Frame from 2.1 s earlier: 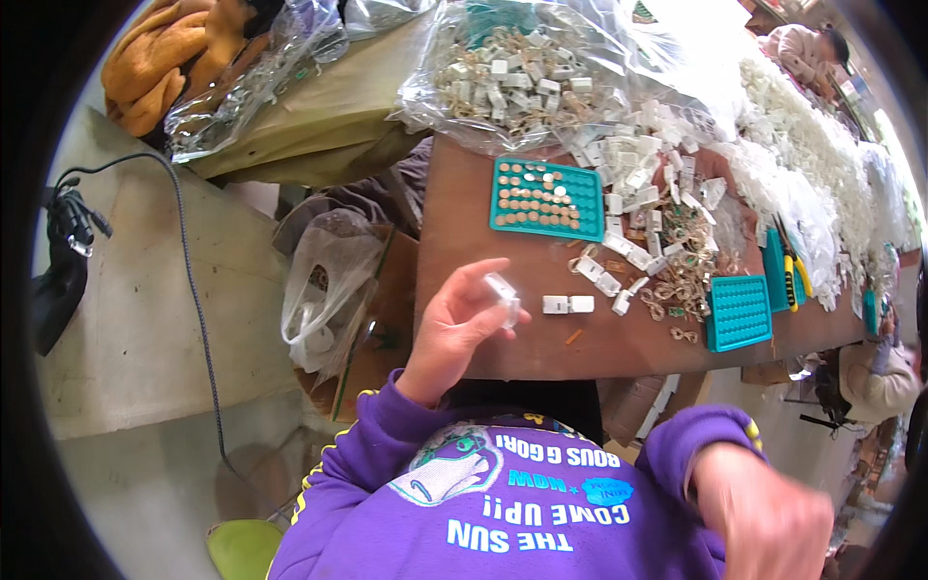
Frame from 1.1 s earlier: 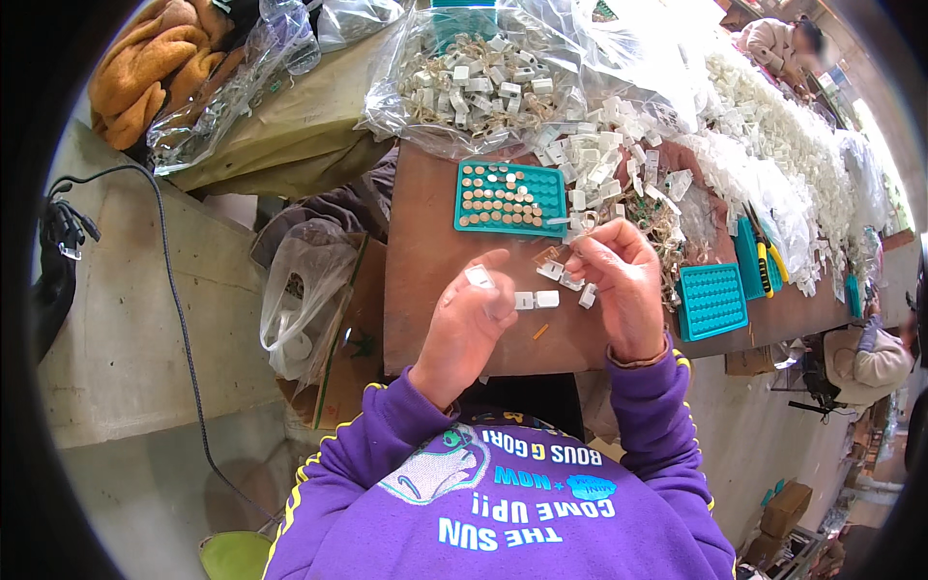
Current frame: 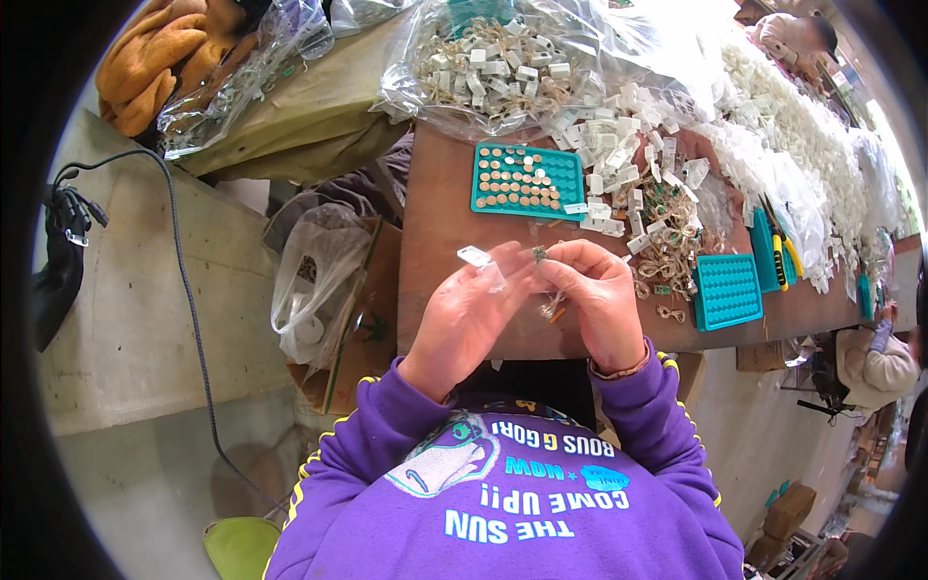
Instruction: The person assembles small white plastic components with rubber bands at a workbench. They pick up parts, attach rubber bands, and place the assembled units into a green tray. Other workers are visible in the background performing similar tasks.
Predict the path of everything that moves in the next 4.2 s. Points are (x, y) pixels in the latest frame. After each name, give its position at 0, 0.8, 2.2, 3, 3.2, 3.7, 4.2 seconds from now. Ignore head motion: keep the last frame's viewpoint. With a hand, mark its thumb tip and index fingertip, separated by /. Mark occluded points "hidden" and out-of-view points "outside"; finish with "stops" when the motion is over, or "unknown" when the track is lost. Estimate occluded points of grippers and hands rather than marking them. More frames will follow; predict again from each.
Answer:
small white hinged plastic case: (481, 265) (503, 258) (498, 269) (491, 231) (490, 234) (514, 238) (508, 231)
coiled LED wire with small circuit board: (550, 302) (539, 315) (550, 297) (515, 293) (507, 292) (522, 297) (514, 303)
left hand: (489, 264)/(514, 241) (510, 282)/(498, 261) (505, 289)/(494, 281) (476, 233)/(479, 230) (476, 236)/(482, 236) (498, 238)/(506, 237) (493, 236)/(501, 230)
right hand: (547, 269)/(540, 260) (530, 278)/(516, 279) (530, 297)/(535, 293) (580, 203)/(579, 187) (563, 188)/(562, 180) (564, 183)/(562, 178) (552, 179)/(546, 176)

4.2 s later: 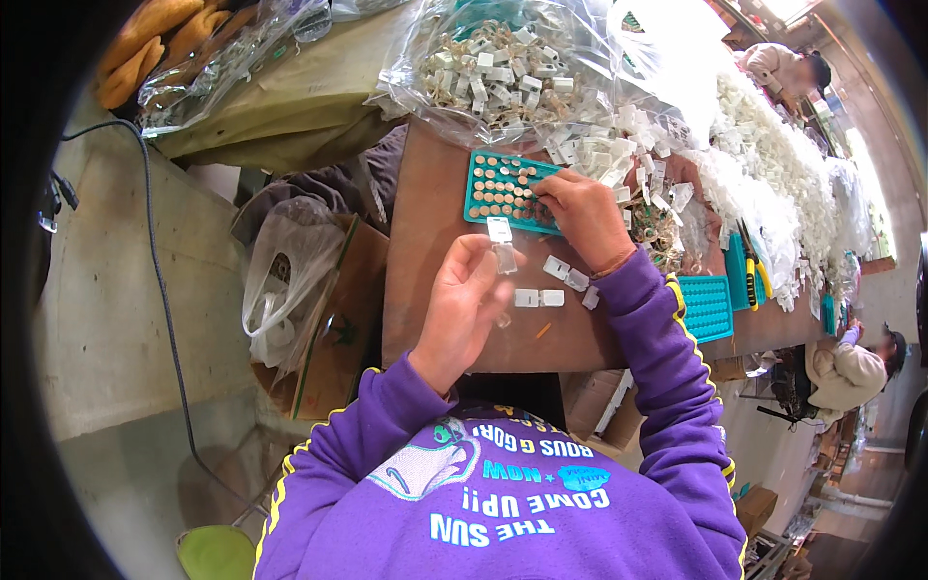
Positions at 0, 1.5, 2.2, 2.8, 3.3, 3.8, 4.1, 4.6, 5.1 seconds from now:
small white hinged plastic case: (502, 244) (502, 250) (505, 252) (501, 253) (528, 275) (511, 291) (521, 291) (528, 290) (498, 269)
coiled LED wire with small circuit board: (503, 316) (504, 314) (505, 318) (501, 320) (512, 344) (499, 340) (521, 335) (528, 335) (509, 304)
left hand: (487, 248)/(494, 242) (487, 251)/(497, 247) (492, 252)/(496, 248) (491, 256)/(493, 253) (507, 271)/(527, 259) (494, 276)/(527, 267) (506, 293)/(526, 274) (510, 293)/(533, 281) (476, 270)/(488, 248)
right hand: (544, 193)/(538, 188) (554, 213)/(552, 192) (532, 250)/(537, 244) (527, 284)/(519, 257) (534, 254)/(530, 252) (519, 304)/(517, 275) (524, 307)/(525, 280) (526, 306)/(530, 280) (556, 250)/(551, 234)

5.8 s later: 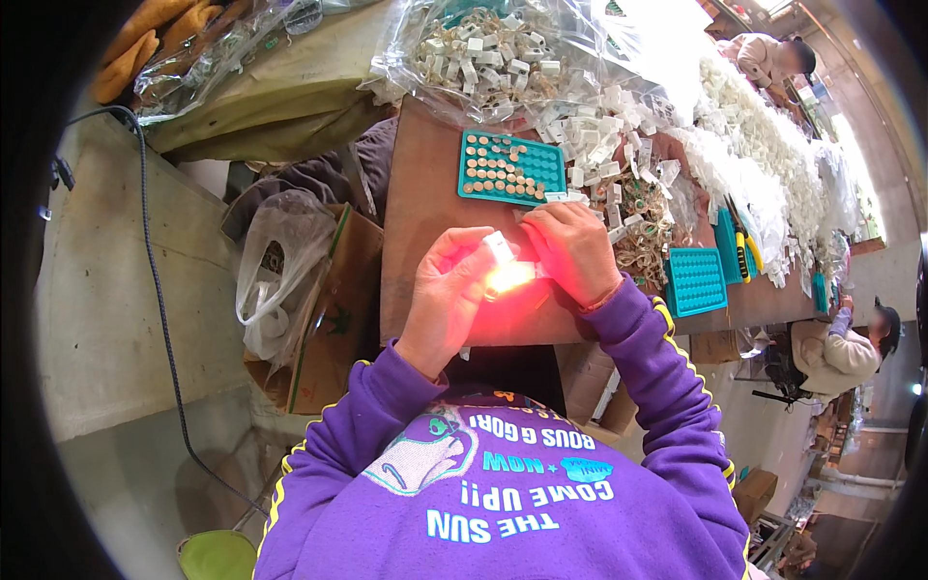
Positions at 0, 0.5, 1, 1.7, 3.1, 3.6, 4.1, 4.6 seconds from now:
small white hinged plastic case: (497, 246) (483, 240) (497, 234) (516, 250) (519, 254) hidden hidden hidden
small white hinged plastic case: (558, 197) (558, 197) (558, 197) (558, 197) (558, 197) (558, 197) (545, 182) (464, 287)
left hand: (477, 249)/(486, 228) (464, 240)/(479, 221) (473, 231)/(489, 218) (495, 238)/(516, 226) (508, 250)/(520, 239) (552, 195)/(563, 169) (551, 192)/(547, 177) (485, 287)/(476, 281)
right hand: (531, 232)/(527, 220) (540, 227)/(540, 222) (535, 254)/(537, 246) (545, 261)/(549, 244) (531, 262)/(544, 254) (607, 289)/(608, 283) (634, 243)/(636, 238) (643, 160)/(637, 141)

